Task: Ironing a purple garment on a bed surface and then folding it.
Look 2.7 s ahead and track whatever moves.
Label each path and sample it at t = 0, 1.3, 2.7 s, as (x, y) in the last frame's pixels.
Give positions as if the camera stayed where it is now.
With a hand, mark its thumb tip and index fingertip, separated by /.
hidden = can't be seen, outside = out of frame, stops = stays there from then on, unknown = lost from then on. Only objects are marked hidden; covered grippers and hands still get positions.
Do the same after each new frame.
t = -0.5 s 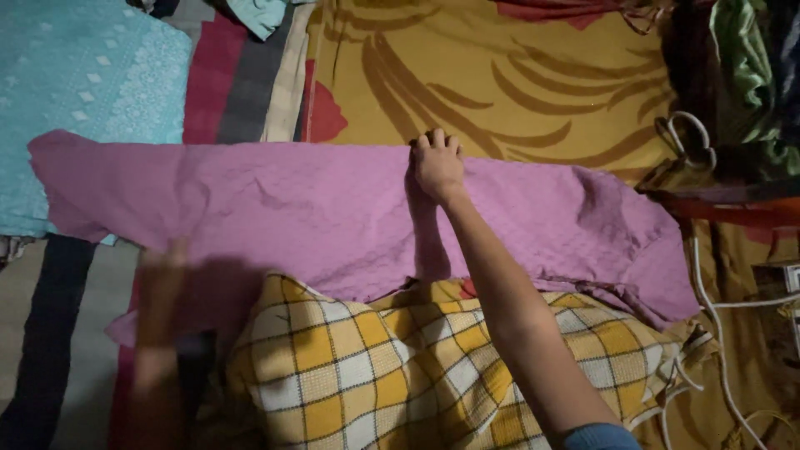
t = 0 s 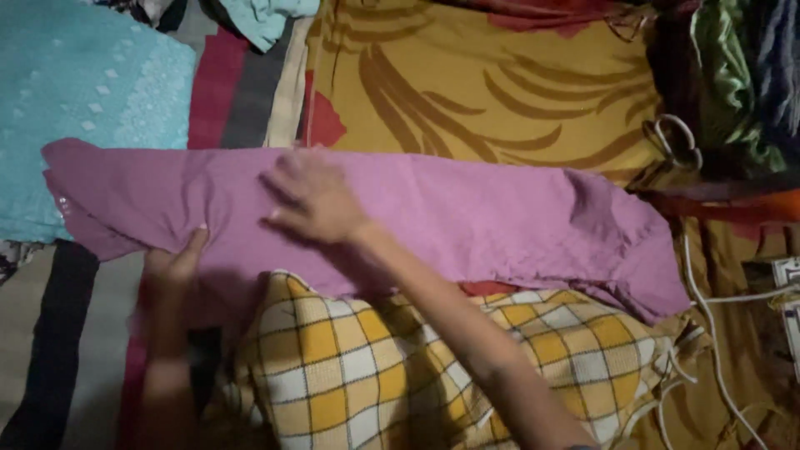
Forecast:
purple garment: (372, 225) (390, 228) (380, 226)
left hand: (201, 227)/(189, 235) (127, 344)/(133, 337) (245, 225)/(201, 185)
right hand: (281, 209)/(280, 162) (274, 266)/(266, 220) (304, 235)/(306, 198)

